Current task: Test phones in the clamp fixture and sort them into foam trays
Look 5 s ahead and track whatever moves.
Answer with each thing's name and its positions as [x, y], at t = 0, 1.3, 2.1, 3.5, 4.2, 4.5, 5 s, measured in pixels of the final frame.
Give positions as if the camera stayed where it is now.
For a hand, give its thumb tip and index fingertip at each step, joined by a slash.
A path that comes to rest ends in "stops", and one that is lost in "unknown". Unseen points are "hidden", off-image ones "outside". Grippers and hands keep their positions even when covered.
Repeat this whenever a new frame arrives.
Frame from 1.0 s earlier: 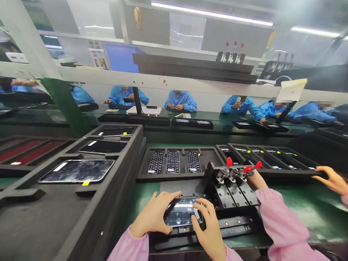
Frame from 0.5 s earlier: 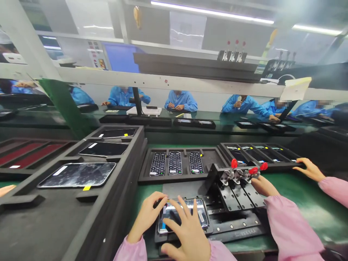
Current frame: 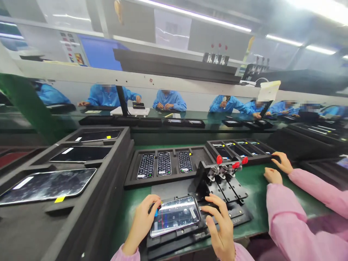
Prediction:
smartphone with protective film: [175, 216] [201, 210] [196, 212] [199, 207] stops
black sliding fixture carriage: [176, 226] [203, 220] [198, 222] [201, 217] [200, 219] stops
red-handled toggle clamp lever: [219, 159] [219, 159] [221, 161] [215, 181] stops
left hand: [161, 200]/[162, 206] [190, 201]/[190, 208] [183, 196]/[182, 202] [179, 196]/[182, 189] [180, 196]/[183, 190] [182, 199]/[184, 191] [182, 201]/[185, 192]
right hand: [208, 217]/[202, 210] [238, 173]/[234, 167] [224, 167]/[221, 157] [232, 217]/[236, 213] [230, 215]/[232, 211] stops

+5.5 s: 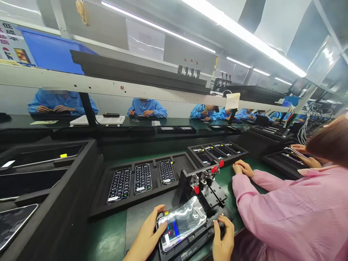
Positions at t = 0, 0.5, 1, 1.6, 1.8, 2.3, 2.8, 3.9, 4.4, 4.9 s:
smartphone with protective film: [182, 223] [183, 223] [182, 223] [182, 224] [182, 224] [188, 220] [188, 220] [190, 220] [188, 220] [188, 219]
black sliding fixture carriage: [184, 233] [186, 234] [185, 234] [185, 235] [185, 235] [194, 231] [192, 231] [197, 228] [193, 229] [193, 229]
red-handled toggle clamp lever: [196, 189] [196, 189] [196, 189] [197, 190] [207, 191] [198, 165] stops
red-handled toggle clamp lever: [214, 170] [214, 170] [214, 170] [214, 170] [214, 170] [213, 170] [206, 185] [207, 187] [206, 184] [206, 185]
left hand: [165, 221]/[165, 207] [165, 226]/[165, 207] [163, 229]/[166, 208] [162, 260]/[166, 209] [159, 256]/[165, 210] [179, 245]/[182, 206] [178, 246]/[180, 215] [180, 245]/[178, 207] [179, 254]/[179, 207] [179, 250]/[179, 207]
right hand: [217, 223]/[220, 220] [222, 224]/[224, 222] [217, 219]/[218, 217] [196, 191]/[199, 187] [201, 187]/[204, 182] [218, 174]/[213, 170] [215, 197]/[211, 188] [229, 204]/[228, 198] [208, 185]/[211, 186] [204, 184]/[210, 192]

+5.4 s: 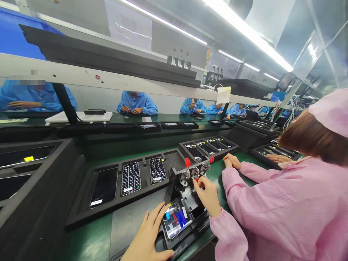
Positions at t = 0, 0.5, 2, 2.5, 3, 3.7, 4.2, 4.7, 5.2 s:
smartphone with protective film: [178, 218] [180, 218] [189, 213] [189, 214] [189, 214] [189, 213] [189, 213] [144, 239] [142, 243]
black sliding fixture carriage: [183, 228] [187, 228] [195, 219] [196, 220] [195, 220] [194, 221] [194, 222] [173, 235] [146, 254]
red-handled toggle clamp lever: [196, 181] [201, 162] stops
red-handled toggle clamp lever: [212, 159] [212, 159] [212, 159] [212, 159] [212, 159] [206, 177] [210, 179] [214, 165] [214, 165]
left hand: [167, 250]/[169, 207] [173, 250]/[170, 206] [180, 240]/[179, 199] [180, 239]/[178, 199] unknown
right hand: [195, 181]/[200, 189] [214, 168]/[215, 169] [219, 200]/[217, 194] [217, 198]/[217, 194] [216, 198]/[217, 195] [205, 177]/[208, 180] [207, 174]/[212, 172] [158, 243]/[155, 218] [166, 223]/[158, 203]

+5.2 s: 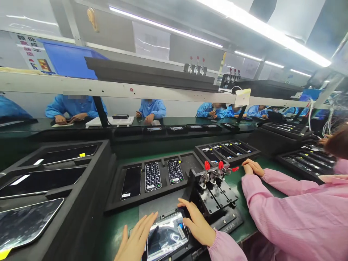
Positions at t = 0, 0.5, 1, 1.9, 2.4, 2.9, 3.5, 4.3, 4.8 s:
smartphone with protective film: [166, 236] [169, 237] [160, 201] [196, 167] [196, 167] [196, 167] hidden hidden hidden
smartphone with protective film: [211, 155] [211, 155] [211, 155] [211, 155] [211, 154] [173, 154] [128, 178] [126, 180] [129, 178]
black four-slot foam tray: [227, 152] [227, 152] [227, 152] [227, 152] [226, 150] [199, 152] [163, 171] [159, 168] [163, 170]
left hand: [152, 259]/[156, 216] outside/[165, 209] [143, 212]/[163, 176] [191, 164]/[200, 162] [208, 159]/[209, 157] [165, 156]/[168, 158] [125, 181]/[128, 176] [127, 170]/[129, 164] [133, 169]/[130, 166]
right hand: [187, 221]/[179, 201] [184, 226]/[172, 206] [192, 218]/[189, 198] unknown

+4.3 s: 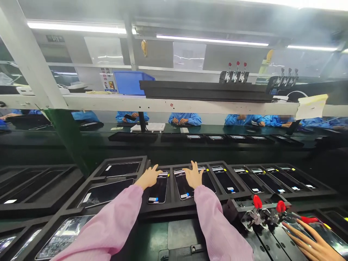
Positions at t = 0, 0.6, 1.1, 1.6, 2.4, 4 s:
smartphone with protective film: [158, 188] [161, 186] [170, 171] [176, 204] outside outside
black sliding fixture carriage: [182, 254] [182, 254] [182, 254] [182, 254] [182, 254] outside
left hand: [160, 178]/[161, 172] [165, 178]/[162, 174] [181, 170]/[158, 153] outside/[148, 248] [178, 256]/outside [212, 252]/outside
right hand: [187, 170]/[183, 170] [210, 191]/[193, 182] [195, 207]/[197, 187] unknown

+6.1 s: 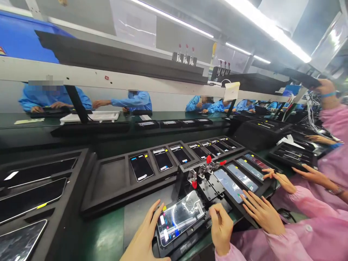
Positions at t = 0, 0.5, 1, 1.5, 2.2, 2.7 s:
black sliding fixture carriage: [184, 228] [183, 230] [184, 229] [183, 229] [184, 229] [192, 224]
red-handled toggle clamp lever: [194, 184] [194, 184] [194, 184] [195, 184] [195, 184] [196, 160]
left hand: [162, 256]/[163, 206] [162, 256]/[162, 207] [161, 257]/[162, 207] [161, 256]/[163, 208] [159, 256]/[162, 208] [181, 247]/[177, 202]
right hand: [225, 206]/[216, 202] [196, 182]/[197, 175] [192, 185]/[197, 185] [193, 186]/[202, 194] [194, 186]/[204, 195] [211, 165]/[208, 158]

